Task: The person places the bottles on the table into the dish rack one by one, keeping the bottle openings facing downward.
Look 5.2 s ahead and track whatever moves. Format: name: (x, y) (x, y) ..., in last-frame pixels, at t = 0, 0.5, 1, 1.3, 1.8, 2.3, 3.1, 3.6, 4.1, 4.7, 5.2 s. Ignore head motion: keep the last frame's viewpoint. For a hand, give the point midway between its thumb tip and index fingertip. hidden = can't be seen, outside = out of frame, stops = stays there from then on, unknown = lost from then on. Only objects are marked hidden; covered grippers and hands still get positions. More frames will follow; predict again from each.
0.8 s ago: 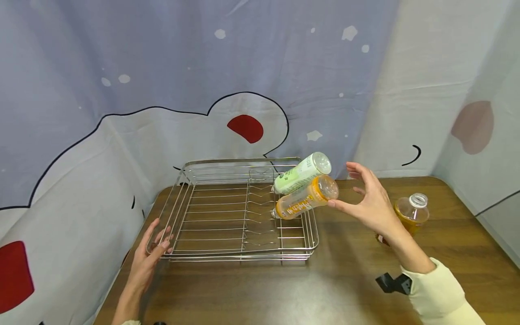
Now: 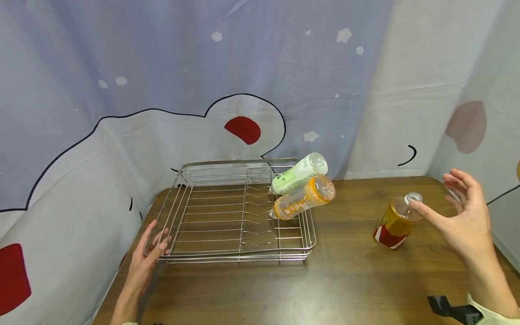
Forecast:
plastic bottle with yellow and red label: (397, 222) (397, 222) (397, 222) (399, 222) (399, 221) (399, 221) (407, 213) (410, 203) (409, 192) (400, 188) (386, 183)
left hand: (159, 230) (160, 230) (159, 230) (159, 231) (159, 231) (159, 231) (159, 230) (159, 230) (159, 229) (153, 224) (166, 218)
right hand: (425, 186) (429, 206) (413, 216) (402, 221) (393, 226) (389, 226) (395, 219) (399, 210) (399, 200) (390, 196) (378, 191)

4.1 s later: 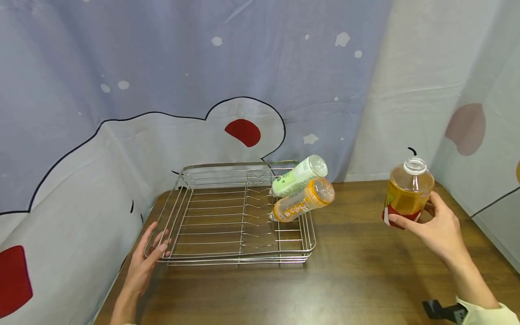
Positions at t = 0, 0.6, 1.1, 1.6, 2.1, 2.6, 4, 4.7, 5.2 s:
plastic bottle with yellow and red label: (407, 194) (398, 190) (383, 184) (366, 183) (347, 184) (327, 192) (306, 207) (304, 211) (313, 219)
left hand: (160, 231) (154, 226) (166, 220) (191, 212) (209, 209) (233, 209) (283, 213) (280, 217) (283, 223)
right hand: (398, 202) (389, 198) (377, 193) (365, 190) (347, 190) (331, 194) (322, 197) (322, 207) (358, 211)

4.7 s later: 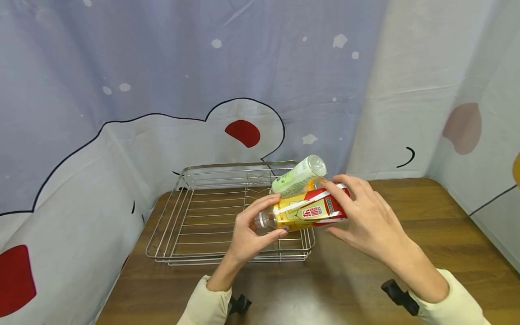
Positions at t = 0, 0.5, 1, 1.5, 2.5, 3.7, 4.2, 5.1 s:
plastic bottle with yellow and red label: (302, 209) (311, 217) (316, 224) (313, 224) (317, 217) (309, 226) (306, 227) (302, 229)
left hand: (280, 216) (282, 221) (286, 227) (283, 225) (188, 204) (162, 230) stops
right hand: (321, 205) (356, 210) (348, 217) (346, 218) (342, 212) (319, 219) (313, 220) (303, 223)

